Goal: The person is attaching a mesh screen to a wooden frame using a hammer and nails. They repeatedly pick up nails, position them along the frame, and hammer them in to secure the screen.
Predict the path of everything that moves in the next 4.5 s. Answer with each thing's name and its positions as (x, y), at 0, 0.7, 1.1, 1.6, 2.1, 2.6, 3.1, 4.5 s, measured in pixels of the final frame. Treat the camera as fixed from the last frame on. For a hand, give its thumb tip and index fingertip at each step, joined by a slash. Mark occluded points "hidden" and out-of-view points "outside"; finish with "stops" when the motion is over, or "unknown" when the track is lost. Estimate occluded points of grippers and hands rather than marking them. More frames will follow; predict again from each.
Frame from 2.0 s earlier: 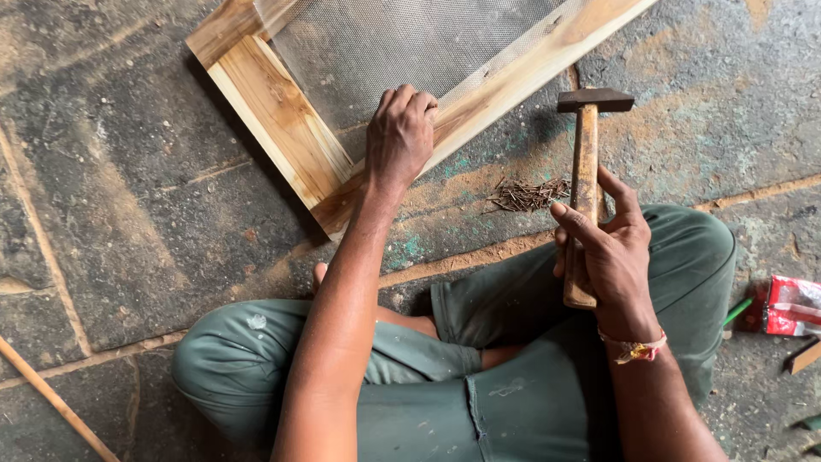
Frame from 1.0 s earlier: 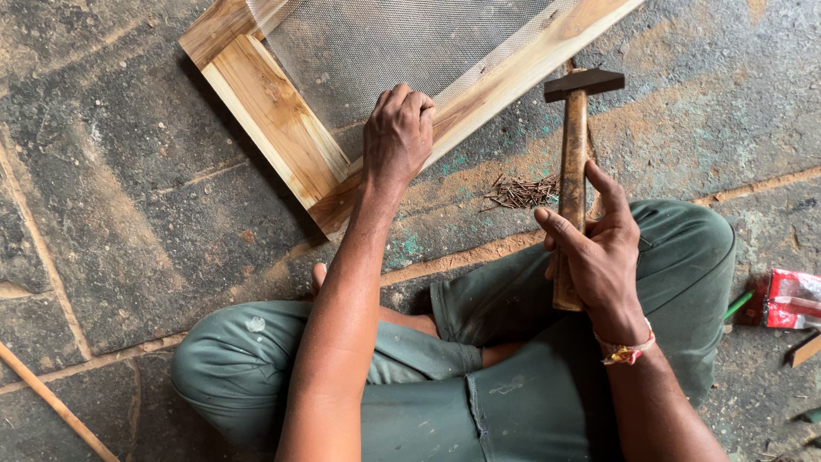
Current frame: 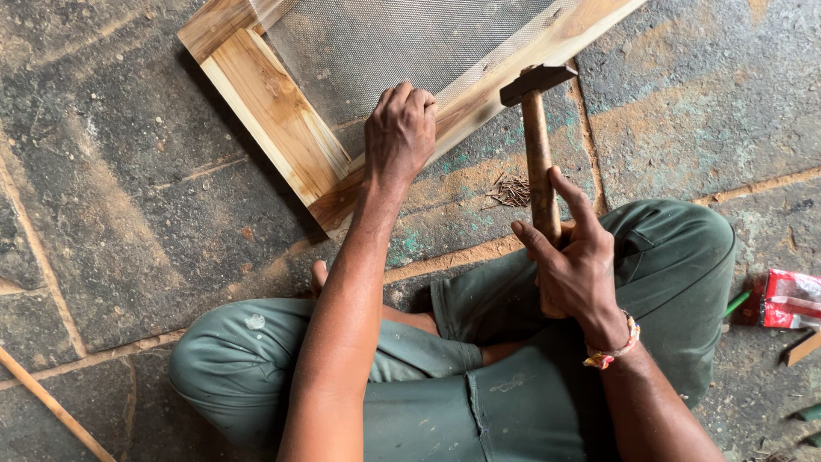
wooden-handled hammer: (536, 144) (473, 135) (485, 111) (461, 154) (453, 145) (467, 141) (481, 106) (452, 151)
left hand: (429, 103)/(425, 106) (428, 102)/(420, 105) (421, 121)/(404, 86) (411, 130)/(405, 94) (416, 131)/(407, 93) (409, 130)/(401, 90) (402, 128)/(394, 90) (322, 103)/(316, 123)
right hand: (517, 229)/(555, 168) (480, 223)/(494, 170) (485, 217)/(505, 168) (472, 229)/(480, 181) (474, 223)/(479, 179) (480, 215)/(490, 163) (477, 213)/(488, 166) (468, 232)/(475, 181)

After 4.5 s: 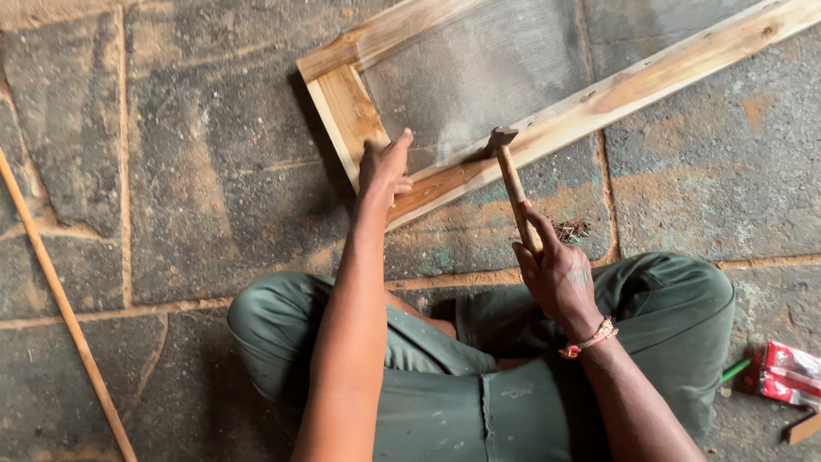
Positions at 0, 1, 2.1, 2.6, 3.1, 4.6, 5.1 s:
wooden-handled hammer: (512, 180) (515, 178) (485, 186) (493, 184) (555, 164) (663, 190) (654, 187)
left hand: (408, 135)/(394, 154) (396, 145)/(398, 146) (428, 160)/(411, 150) (414, 164)/(421, 169) (453, 202)/(425, 167) (517, 222)/(517, 223) (513, 220)/(523, 220)
right hand: (518, 248)/(528, 206) (519, 248)/(530, 205) (507, 252)/(505, 209) (509, 249)/(513, 206) (549, 229)/(570, 185) (661, 193)/(666, 182) (652, 196)/(656, 184)

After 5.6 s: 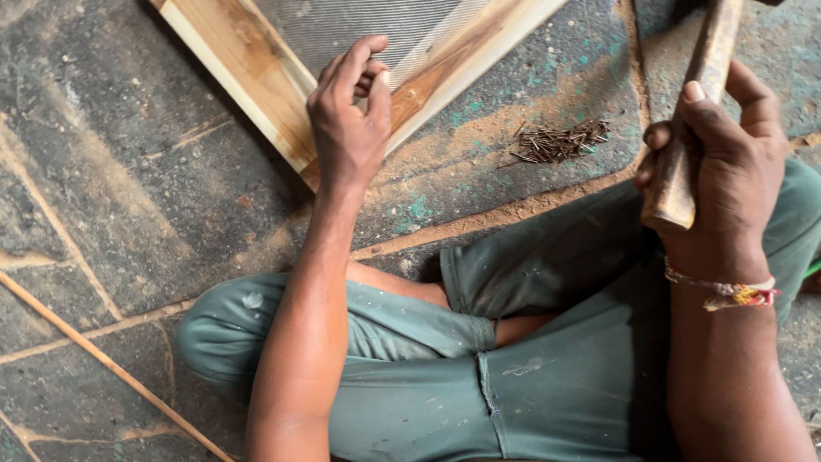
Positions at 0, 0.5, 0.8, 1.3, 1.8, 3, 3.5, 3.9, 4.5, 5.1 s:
wooden-handled hammer: (709, 71) (715, 60) (718, 61) (619, 74) (417, 135) (385, 119) (404, 96) (381, 139) (370, 139) (424, 127)
left hand: (378, 76)/(382, 49) (381, 76)/(385, 49) (381, 75)/(390, 49) (379, 78)/(383, 57) (367, 76)/(358, 56) (255, 59)/(202, 53) (263, 61)/(218, 58) (262, 65)/(221, 62) (264, 58)/(221, 55) (268, 79)/(226, 76)
right hand: (695, 89)/(717, 58) (698, 91)/(721, 60) (700, 96)/(725, 63) (577, 163)/(629, 103) (448, 221)/(449, 170) (424, 210)/(425, 165) (419, 214)/(416, 175) (410, 218)/(417, 165) (404, 223)/(392, 183) (445, 215)/(452, 164)

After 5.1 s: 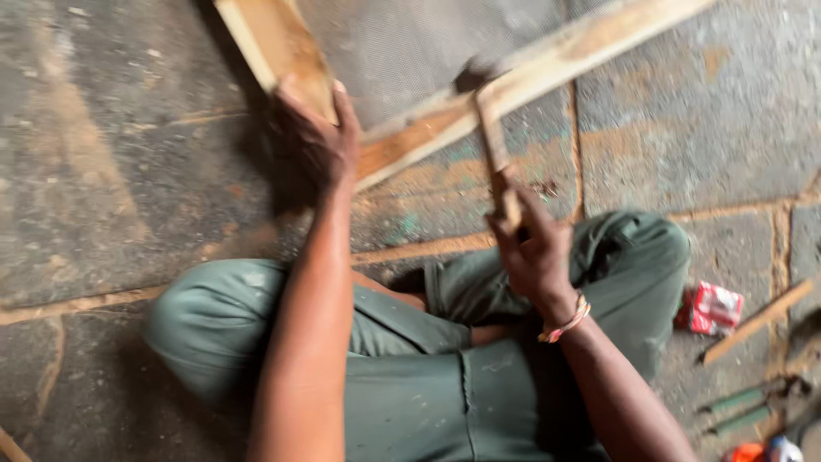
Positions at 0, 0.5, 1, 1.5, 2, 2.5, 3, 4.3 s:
wooden-handled hammer: (493, 141) (657, 135) (641, 126) (632, 128) (624, 124) (619, 126) (628, 125) (445, 138)
small nail: hidden hidden hidden (422, 98) (391, 113) (390, 113) (391, 112) (384, 108)
left hand: (341, 77)/(294, 64) (518, 163)/(522, 155) (522, 165)/(525, 158) (420, 100)/(417, 81) (379, 113)/(385, 84) (382, 114)/(382, 88) (382, 110)/(379, 88) (375, 103)/(369, 77)
right hand: (494, 214)/(513, 171) (675, 158)/(657, 133) (652, 154)/(642, 128) (633, 145)/(633, 123) (625, 145)/(628, 126) (621, 146)/(623, 126) (629, 145)/(633, 125) (470, 218)/(475, 173)

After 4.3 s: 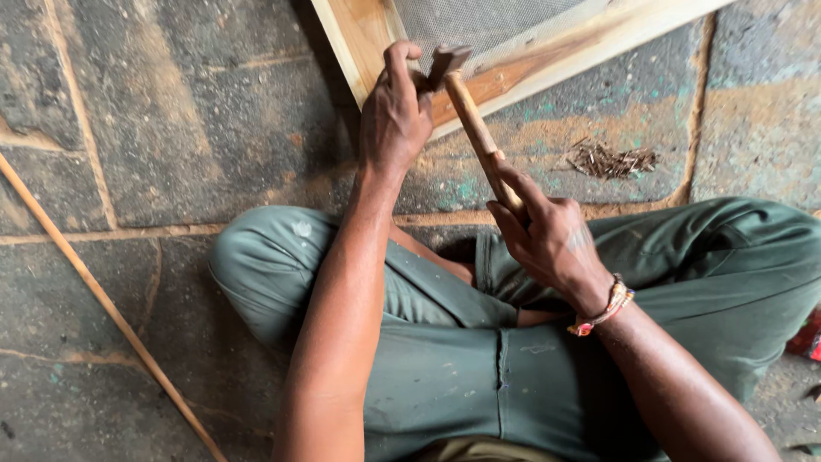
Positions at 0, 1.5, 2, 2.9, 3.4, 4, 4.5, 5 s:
wooden-handled hammer: (475, 126) (496, 85) (494, 98) (457, 121) (457, 121) (654, 214) (733, 250) outside
wooden frame with mesh screen: (488, 26) (488, 26) (488, 26) (488, 26) (488, 26) outside outside outside
left hand: (419, 85)/(412, 58) (349, 41)/(296, 38) (348, 36)/(298, 39) (346, 29)/(298, 29) (353, 32)/(308, 31) (379, 31)/(325, 26) (404, 74)/(327, 67) (394, 35)/(324, 46)
right hand: (494, 211)/(503, 164) (463, 204)/(473, 161) (469, 205)/(484, 147) (464, 204)/(463, 160) (471, 205)/(462, 161) (610, 241)/(663, 215) (695, 306)/(741, 266) (815, 350)/(807, 333)

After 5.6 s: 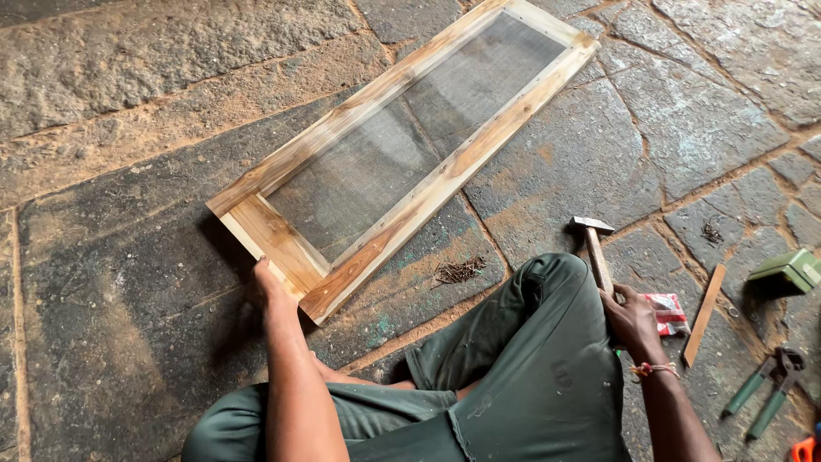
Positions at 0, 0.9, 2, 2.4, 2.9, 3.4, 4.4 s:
wooden frame with mesh screen: (417, 141) (421, 147) (378, 188) (289, 169) (287, 178) (268, 187) (270, 213)
left hand: (266, 255)/(266, 266) (272, 254)/(278, 248) (194, 396)/(197, 383) (317, 313)/(322, 312) (303, 296)/(298, 302) (221, 284)/(211, 305) (238, 293)/(219, 300)
right hand: (602, 292)/(618, 287) (616, 302)/(621, 305) (427, 227)/(434, 215) (416, 203)/(416, 193) (422, 249)/(423, 238) (395, 268)/(398, 246) (350, 294)/(338, 232)

